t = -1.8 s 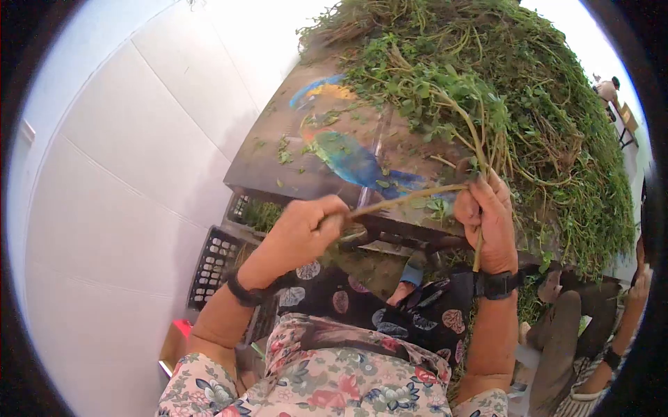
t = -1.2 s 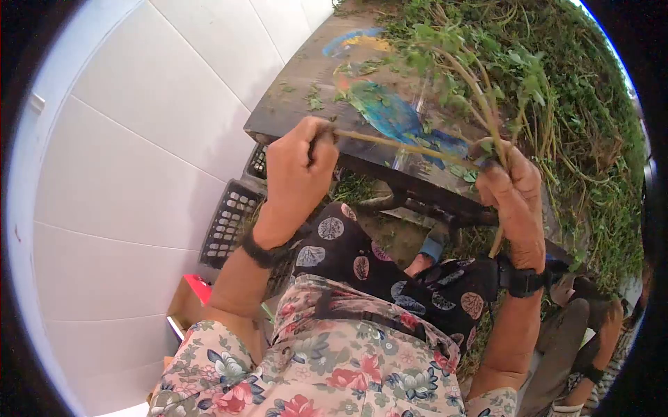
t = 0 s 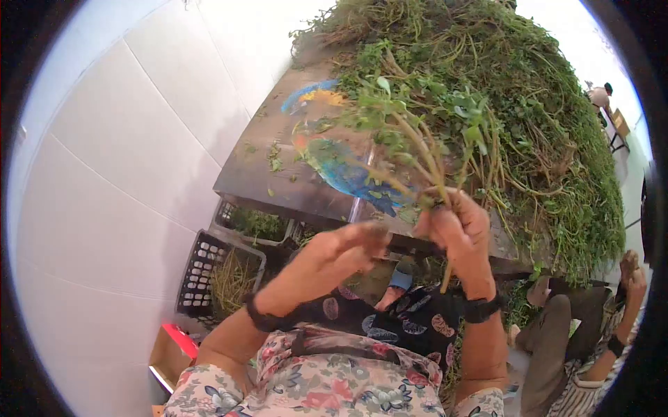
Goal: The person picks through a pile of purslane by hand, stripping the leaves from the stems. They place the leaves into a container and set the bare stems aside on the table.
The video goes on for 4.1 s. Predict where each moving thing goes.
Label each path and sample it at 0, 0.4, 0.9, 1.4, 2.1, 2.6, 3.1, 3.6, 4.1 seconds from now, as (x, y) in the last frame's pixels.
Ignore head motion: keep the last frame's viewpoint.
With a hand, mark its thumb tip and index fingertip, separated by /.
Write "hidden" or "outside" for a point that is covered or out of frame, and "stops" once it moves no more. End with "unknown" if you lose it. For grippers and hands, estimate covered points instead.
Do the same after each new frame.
branched purslane stalk: (428, 162) (399, 191) (433, 184) (397, 203) (398, 214) (402, 196) (382, 222) (369, 238) (379, 225)
bare purslane stem piece: (384, 177) (329, 212) (324, 213) (286, 187) (303, 194) (315, 198) (326, 214) (314, 200) (304, 192)
left hand: (365, 250)/(379, 239) (364, 218)/(377, 221) (351, 227)/(364, 234) (357, 215)/(363, 202) (290, 207)/(293, 212) (315, 233)/(337, 236) (349, 224)/(368, 229) (355, 235)/(359, 225) (335, 237)/(339, 230)
right hand: (434, 211)/(421, 199) (408, 237)/(398, 231) (423, 227)/(413, 224) (405, 254)/(390, 250) (427, 260)/(414, 259) (421, 258)/(409, 255) (403, 278)/(392, 270) (392, 275)/(389, 265) (409, 271)/(406, 257)

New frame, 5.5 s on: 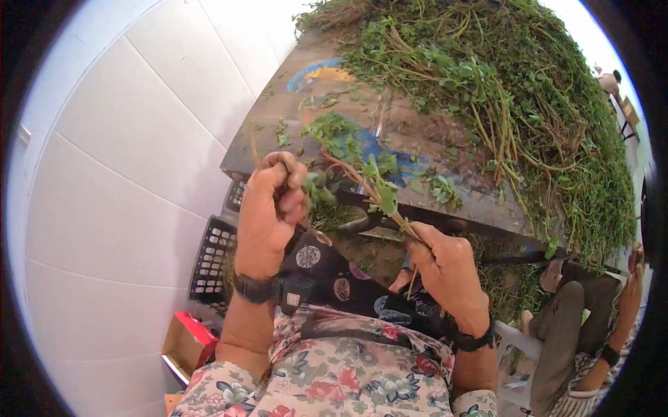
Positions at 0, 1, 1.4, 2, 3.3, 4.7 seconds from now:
branched purslane stalk: (374, 193) (358, 195) (434, 161) (467, 129) (373, 212) (495, 161)
bare purslane stem piece: (256, 156) (359, 174) (276, 164) (253, 215) (324, 226) (311, 199)
small bunch of purslane leaves: (316, 192) (342, 212) (329, 216) (272, 246) hidden hidden
left hand: (295, 169)/(300, 173) (340, 199)/(343, 192) (294, 193)/(303, 200) (261, 229)/(267, 230) (334, 224)/(369, 218) (352, 264)/(366, 259)
right hand: (414, 244)/(409, 228) (390, 243)/(391, 229) (455, 226)/(440, 213) (474, 175)/(467, 170) (376, 275)/(372, 263) (484, 211)/(485, 205)

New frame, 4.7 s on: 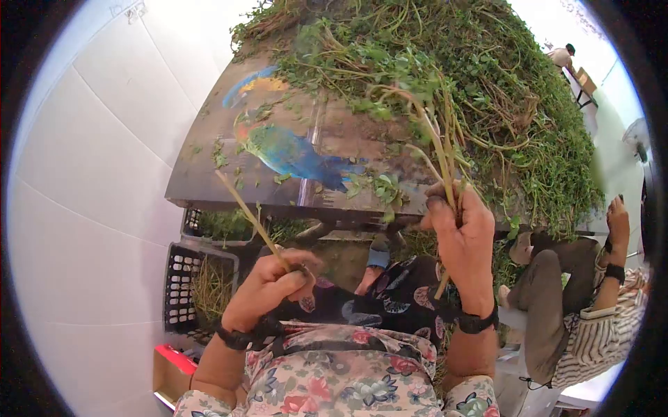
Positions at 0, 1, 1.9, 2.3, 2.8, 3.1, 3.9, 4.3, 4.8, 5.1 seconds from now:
branched purslane stalk: (438, 151) (338, 175) (413, 160) (407, 162) (348, 182) (291, 208) (369, 216) (363, 215) (366, 214) (369, 218)
bare purslane stem piece: (253, 219) (302, 234) (259, 197) (267, 204) (239, 202) (257, 195) (329, 179) (331, 182) (332, 185) (340, 189)
left hand: (304, 279)/(318, 270) (336, 278)/(339, 278) (304, 263)/(320, 258) (305, 264)/(318, 260) (290, 250)/(303, 246) (293, 232)/(304, 222) (349, 259)/(348, 254) (348, 257)/(344, 255) (349, 251)/(353, 253) (350, 260)/(356, 262)
right hand: (433, 205)/(433, 197) (344, 247)/(342, 219) (412, 210)/(400, 206) (411, 214)/(398, 212) (354, 247)/(346, 234) (324, 274)/(320, 258) (375, 246)/(379, 224) (371, 255)/(368, 241) (401, 228)/(390, 220) (376, 242)/(371, 227)

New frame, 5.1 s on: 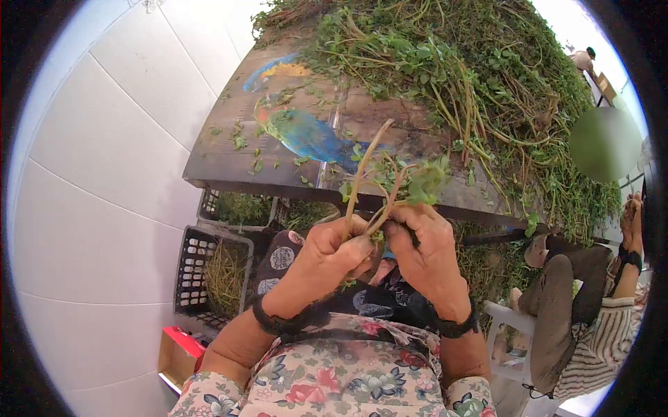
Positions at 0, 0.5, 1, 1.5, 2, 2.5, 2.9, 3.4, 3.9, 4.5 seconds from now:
branched purslane stalk: (388, 203) (396, 215) (400, 233) (384, 233) (393, 245) (394, 248) (397, 256) (391, 255) (393, 256) (392, 274)
bare purslane stem piece: (360, 172) (376, 193) (373, 199) (365, 193) (403, 220) (395, 218) (398, 228) (385, 225) (383, 226) (399, 241)
handful of purslane leaves: hidden hidden hidden hidden hidden (425, 248) (477, 240) (442, 246) (480, 249) hidden
left hand: (367, 244)/(372, 247) (365, 260)/(368, 258) (363, 265)/(370, 264) (356, 265)/(359, 265) (369, 273)/(367, 268) (360, 271)/(359, 270) (361, 281)/(359, 276) (352, 272)/(348, 270) (354, 278)/(354, 276) (358, 287)/(360, 284)
right hand: (394, 228)/(390, 212) (430, 216)/(422, 207) (420, 236)/(421, 225) (422, 240)/(425, 239) (406, 252)/(409, 229) (427, 251)/(427, 236) (464, 238)/(461, 227) (435, 250)/(431, 241) (481, 244)/(474, 229) (435, 256)/(435, 244)

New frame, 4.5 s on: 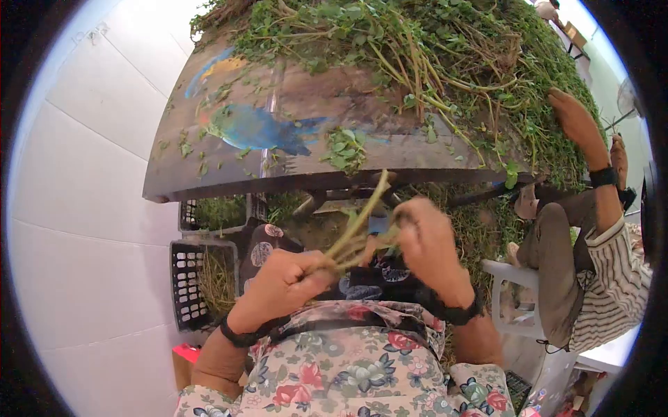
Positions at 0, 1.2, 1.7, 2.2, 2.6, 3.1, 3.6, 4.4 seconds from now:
branched purslane stalk: (360, 253) (269, 213) (296, 188) (334, 195) (375, 227) (352, 218) (344, 225) (358, 230)
bare purslane stem piece: (360, 217) (174, 202) (262, 192) (303, 197) (346, 220) (335, 214) (326, 220) (332, 236)
handful of purslane leaves: hidden (324, 278) (322, 280) (331, 267) (365, 282) (358, 266) (447, 222) (409, 255)
left hand: (323, 274)/(326, 270) (221, 216)/(242, 191) (292, 243)/(305, 230) (309, 252)/(317, 247) (328, 274)/(334, 267) (316, 265)/(323, 251) (312, 268)/(317, 260) (306, 267)/(311, 252)
right hand: (406, 226)/(404, 213) (308, 270)/(303, 260) (311, 266)/(309, 254) (320, 241)/(316, 228) (340, 247)/(333, 249) (348, 242)/(342, 228) (428, 193)/(420, 187) (403, 217)/(400, 214)

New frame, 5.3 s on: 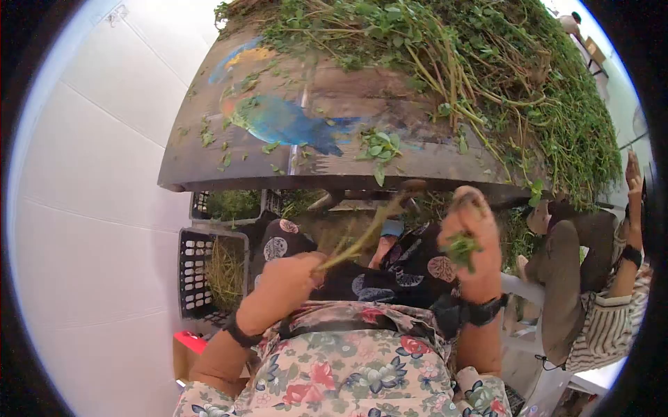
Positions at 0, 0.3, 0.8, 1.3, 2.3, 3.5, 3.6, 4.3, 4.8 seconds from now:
branched purslane stalk: (363, 240) (297, 229) (206, 284) hidden hidden hidden hidden hidden hidden
bare purslane stem piece: (342, 245) (287, 234) (203, 282) hidden hidden hidden hidden hidden hidden
handful of purslane leaves: (461, 248) (450, 239) (424, 244) (338, 242) (185, 146) hidden hidden hidden hidden
leafy purslane stalk: hidden hidden hidden hidden hidden (435, 56) (432, 61) outside (417, 56)
left hand: (320, 273)/(323, 262) (276, 265)/(276, 257) (197, 279)/(203, 279) (285, 233)/(307, 233) (166, 119)/(186, 123) (149, 165)/(151, 153) (199, 147)/(205, 135) (266, 144)/(274, 134) (266, 145)/(275, 137)
right hand: (457, 206)/(451, 202) (459, 210)/(448, 212) (424, 213)/(416, 211) (350, 241)/(346, 223) (469, 185)/(462, 172) (466, 90)/(478, 86) (452, 95)/(474, 92) (499, 20)/(495, 29) (446, 90)/(466, 97)

